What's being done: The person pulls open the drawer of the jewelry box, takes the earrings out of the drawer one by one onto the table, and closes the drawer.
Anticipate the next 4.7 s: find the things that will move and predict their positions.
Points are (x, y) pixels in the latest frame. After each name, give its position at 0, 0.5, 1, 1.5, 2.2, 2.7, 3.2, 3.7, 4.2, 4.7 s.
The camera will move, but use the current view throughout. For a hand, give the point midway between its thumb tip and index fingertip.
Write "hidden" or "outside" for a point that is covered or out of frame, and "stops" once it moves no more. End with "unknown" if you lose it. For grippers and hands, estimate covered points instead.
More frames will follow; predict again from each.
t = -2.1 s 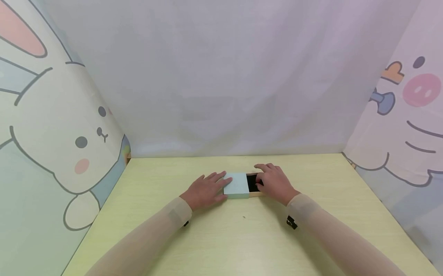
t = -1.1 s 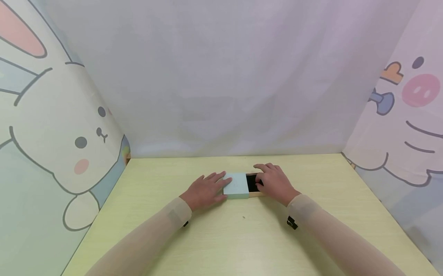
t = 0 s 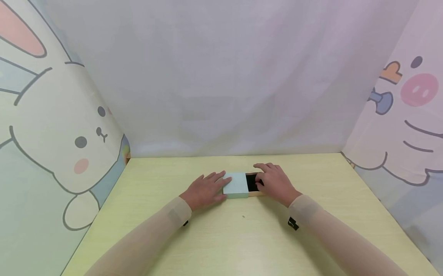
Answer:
right hand: (259, 186) (259, 186) (258, 187) (258, 188) (257, 189) (256, 191) (255, 194) (253, 195) (253, 197) (252, 202)

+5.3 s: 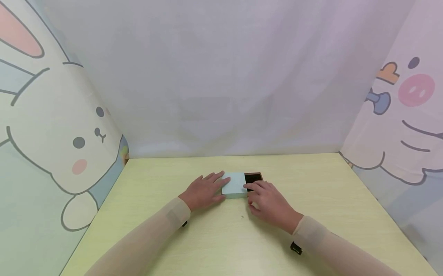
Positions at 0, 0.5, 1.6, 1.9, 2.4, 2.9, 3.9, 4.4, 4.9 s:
right hand: (251, 208) (253, 214) (257, 219) (257, 219) (256, 219) (257, 211) (267, 194) (269, 190) (269, 187)

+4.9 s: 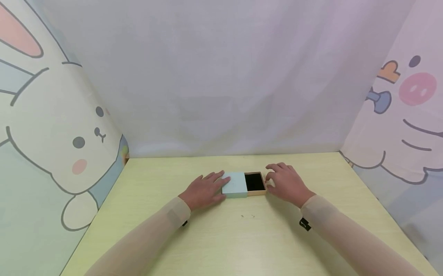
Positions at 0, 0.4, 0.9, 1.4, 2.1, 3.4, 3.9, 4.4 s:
right hand: (269, 187) (268, 186) (267, 185) (268, 186) (266, 186) (259, 187) (256, 187) (253, 186)

